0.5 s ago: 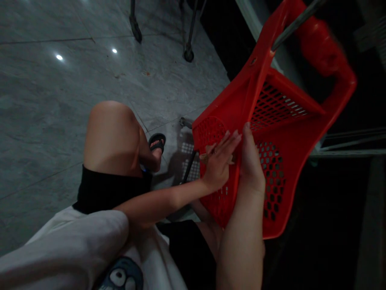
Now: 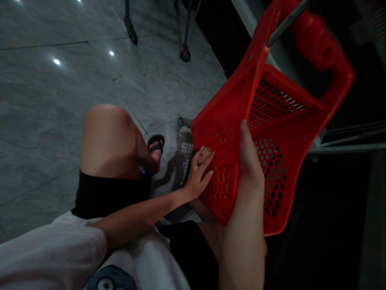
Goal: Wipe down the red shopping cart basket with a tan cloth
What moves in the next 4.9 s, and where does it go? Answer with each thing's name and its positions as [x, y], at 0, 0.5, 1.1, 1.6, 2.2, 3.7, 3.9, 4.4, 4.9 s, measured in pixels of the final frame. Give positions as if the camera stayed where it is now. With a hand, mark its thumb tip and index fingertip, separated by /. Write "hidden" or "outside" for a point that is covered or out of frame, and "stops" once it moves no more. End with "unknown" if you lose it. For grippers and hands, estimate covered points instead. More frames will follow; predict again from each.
red plastic shopping cart: [264, 133] [265, 139] [274, 160] [272, 160] [271, 160] [281, 155] [282, 149] [282, 128] [289, 118]
tan cloth: [204, 155] [249, 100] [249, 98] [249, 96] hidden [246, 220] [265, 212] [236, 170] [265, 163]
left hand: [210, 166]/[214, 153] [243, 103]/[254, 76] [247, 101]/[267, 88] [240, 120]/[258, 117] [235, 146]/[253, 145] [244, 185]/[227, 178] [247, 180]/[231, 174] [255, 136]/[242, 133] [248, 145]/[243, 138]
right hand: [241, 121]/[229, 113] [260, 114]/[235, 102] [265, 117]/[235, 100] unknown

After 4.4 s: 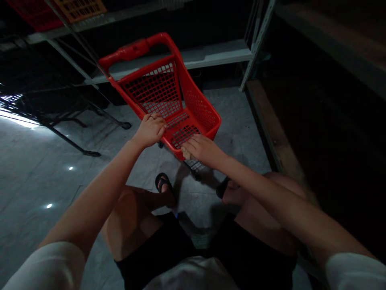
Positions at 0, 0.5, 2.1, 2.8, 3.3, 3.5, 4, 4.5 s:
red plastic shopping cart: [172, 105] [172, 95] hidden [179, 93] [185, 96] [188, 94] [193, 93] [193, 93]
tan cloth: [186, 152] [205, 122] [160, 141] [174, 117] [213, 100] [186, 108] [214, 99] [169, 125]
left hand: [167, 126]/[166, 131] [178, 131]/[176, 129] unknown
right hand: [190, 149]/[184, 147] [211, 118]/[201, 118] [167, 138]/[158, 125] [174, 118]/[173, 113] [217, 88]/[214, 82] [181, 111]/[173, 109] [217, 96]/[211, 89] [167, 128]/[160, 127]

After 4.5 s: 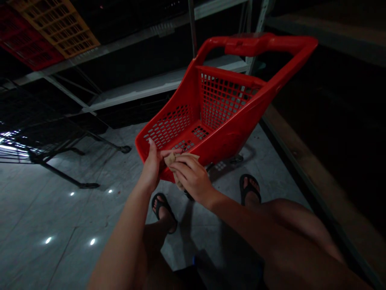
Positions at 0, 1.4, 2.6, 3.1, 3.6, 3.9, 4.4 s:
red plastic shopping cart: [202, 119] [194, 118] [190, 116] stops
tan cloth: [177, 164] [250, 99] [177, 156] [207, 141] [173, 171] [173, 169] [165, 182]
left hand: [151, 138]/[182, 151] [175, 142]/[179, 141] [162, 147]/[165, 150] [168, 150]/[171, 150] unknown
right hand: [176, 168]/[167, 167] [263, 99]/[265, 89] [178, 160]/[177, 155] [211, 138]/[215, 133] [173, 169]/[172, 166] [171, 161]/[173, 159] [167, 165]/[168, 167]

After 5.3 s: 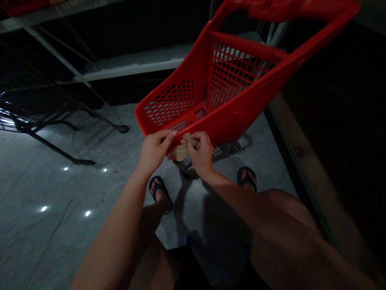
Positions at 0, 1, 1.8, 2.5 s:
red plastic shopping cart: [210, 95] [213, 99] [206, 98] [189, 96]
tan cloth: [183, 149] [196, 142] [205, 136] [213, 132]
left hand: [176, 134]/[178, 137] [186, 124]/[185, 123] [171, 122]/[170, 129] [189, 111]/[191, 111]

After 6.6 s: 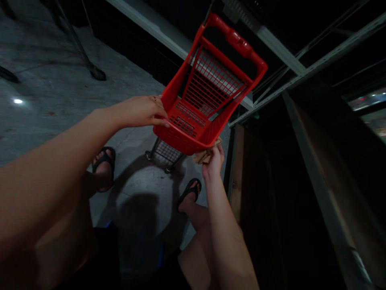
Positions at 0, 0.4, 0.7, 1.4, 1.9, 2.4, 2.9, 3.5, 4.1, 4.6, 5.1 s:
red plastic shopping cart: hidden [198, 95] [194, 92] [180, 80] [165, 67] [159, 57] [164, 68] [162, 66] [166, 72] [165, 71] [164, 67]
tan cloth: [205, 155] [214, 147] [215, 148] [207, 142] [196, 133] [168, 140] [168, 141] [168, 143] [194, 131] [193, 132] [190, 133]
right hand: [211, 146]/[215, 142] [210, 138]/[213, 138] [211, 144]/[214, 143] [211, 137]/[213, 137] [192, 135]/[196, 130] [168, 135]/[173, 131] unknown

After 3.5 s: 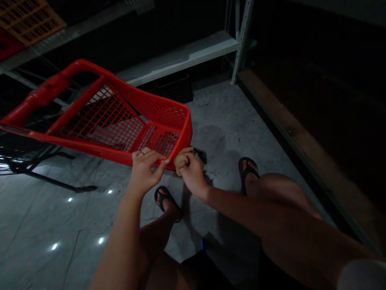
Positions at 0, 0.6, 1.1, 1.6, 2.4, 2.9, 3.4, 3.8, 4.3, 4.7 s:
red plastic shopping cart: [124, 122] [128, 123] [127, 123] [124, 122] [125, 129] [127, 126] [129, 126] [119, 130] [114, 134] [113, 139]
tan cloth: [182, 161] [194, 133] [194, 134] [193, 137] [191, 141] [189, 156] [192, 140] [187, 154] [187, 145] [191, 144]
left hand: [169, 159]/[166, 164] [175, 158]/[171, 162] [174, 158]/[172, 162] [173, 153]/[170, 157] [167, 167]/[165, 173] [169, 164]/[166, 168] [171, 164]/[168, 168] [178, 146]/[179, 144] [133, 145]/[132, 150] [149, 141]/[150, 144]
right hand: [181, 164]/[180, 158] [192, 133]/[192, 126] [192, 130]/[193, 124] unknown

